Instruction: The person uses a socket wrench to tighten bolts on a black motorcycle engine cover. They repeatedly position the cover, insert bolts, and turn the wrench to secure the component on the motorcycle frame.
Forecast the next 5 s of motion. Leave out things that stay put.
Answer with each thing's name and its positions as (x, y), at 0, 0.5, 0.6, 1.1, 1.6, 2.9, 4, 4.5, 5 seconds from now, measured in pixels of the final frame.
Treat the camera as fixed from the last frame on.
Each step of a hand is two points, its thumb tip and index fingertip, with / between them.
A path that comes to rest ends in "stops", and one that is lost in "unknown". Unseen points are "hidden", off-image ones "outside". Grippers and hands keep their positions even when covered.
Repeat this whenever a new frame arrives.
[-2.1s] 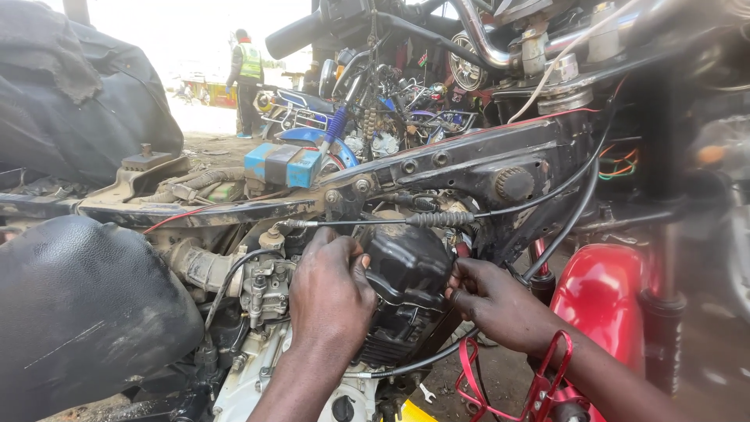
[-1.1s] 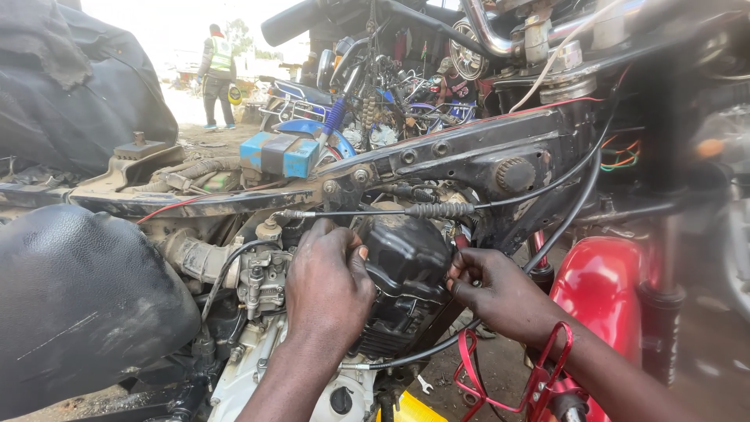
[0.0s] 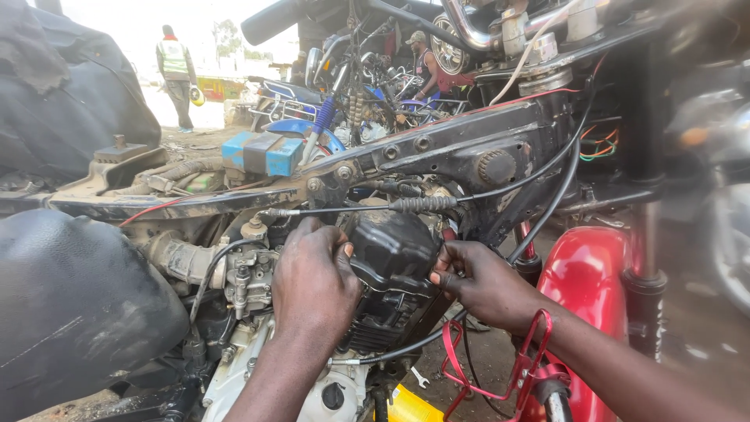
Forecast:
silver offset ring wrench: hidden hidden hidden hidden hidden (374, 265) (346, 271) (389, 268) (343, 258)
left hand: (342, 245)/(347, 253) (339, 242)/(344, 252) (338, 241)/(345, 253) (342, 244)/(346, 253) (334, 225)/(370, 258) (304, 278)/(337, 243) (322, 262)/(341, 250) (309, 257)/(339, 244) (306, 255)/(337, 239)
right hand: (433, 277)/(434, 282) (433, 278)/(432, 285) (433, 278)/(433, 286) (449, 249)/(441, 255) (347, 220)/(351, 237) (383, 251)/(372, 260) (338, 282)/(332, 281) (422, 277)/(407, 271) (341, 266)/(318, 276)

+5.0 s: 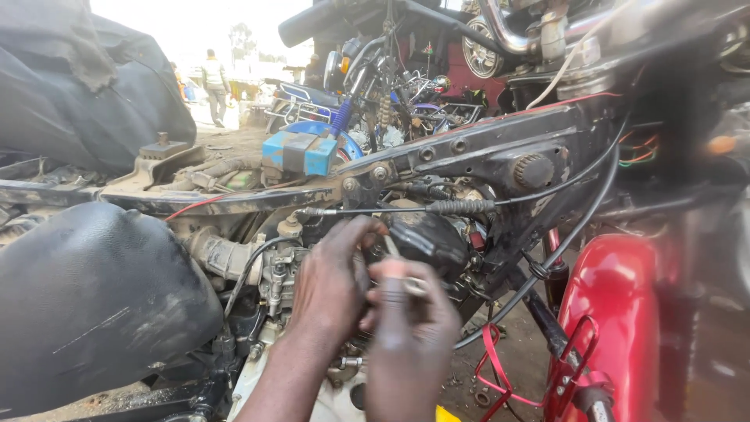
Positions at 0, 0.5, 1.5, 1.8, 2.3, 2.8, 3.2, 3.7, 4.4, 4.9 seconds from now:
silver offset ring wrench: (397, 258) (395, 270) (408, 269) (421, 277) (411, 271) (379, 255) (418, 271) (419, 274) (419, 269) (409, 268)
right hand: (396, 265)/(372, 275) (389, 279)/(380, 279) (423, 283)/(409, 282) (460, 286)/(440, 281) (438, 283)/(419, 282) (357, 277)/(357, 275) (459, 287)/(443, 284) (458, 285)/(432, 279) (459, 281)/(436, 273) (425, 284)/(412, 283)

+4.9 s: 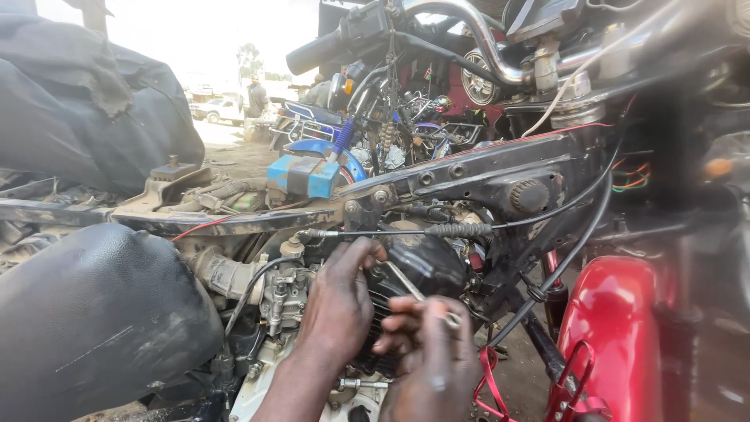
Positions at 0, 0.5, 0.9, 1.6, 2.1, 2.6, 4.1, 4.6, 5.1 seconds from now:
silver offset ring wrench: (414, 290) (369, 285) (420, 292) (420, 296) (420, 296) (398, 287) (425, 298) (418, 299) (375, 289)
left hand: (354, 268)/(383, 263) (375, 276)/(379, 273) (349, 274)/(377, 267) (352, 273)/(380, 268) (350, 270)/(379, 267) (356, 280)/(377, 263) (348, 283)/(379, 272) (345, 287)/(380, 266) (374, 284)/(380, 277)
right hand: (429, 306)/(416, 304) (342, 301)/(341, 316) (463, 307)/(448, 303) (468, 316)/(446, 311) (449, 302)/(435, 306) (406, 293)/(397, 305) (470, 314)/(447, 308) (448, 310)/(429, 312) (358, 295)/(354, 309)

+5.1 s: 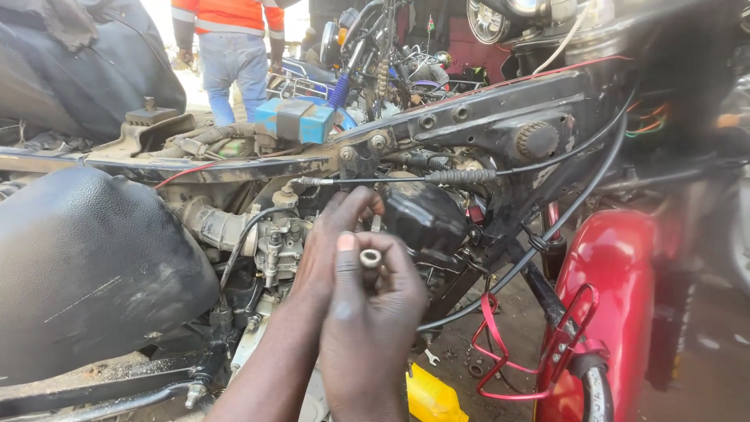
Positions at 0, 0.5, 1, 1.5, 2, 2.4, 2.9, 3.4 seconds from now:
silver offset ring wrench: (375, 232) (424, 245) (406, 243) (365, 233) (414, 251) (411, 240) (384, 228) (387, 238)
left hand: (374, 231)/(380, 225) (350, 226)/(379, 217) (350, 232)/(376, 216) (373, 246)/(373, 228) (348, 225)/(375, 220) (344, 230)/(374, 218) (348, 234)/(372, 216) (365, 238)/(375, 227)
right hand: (358, 237)/(354, 252) (460, 256)/(447, 255) (425, 254)/(400, 266) (332, 245)/(326, 259) (441, 259)/(424, 261) (443, 247)/(418, 250) (378, 237)/(363, 246) (372, 247)/(367, 249)

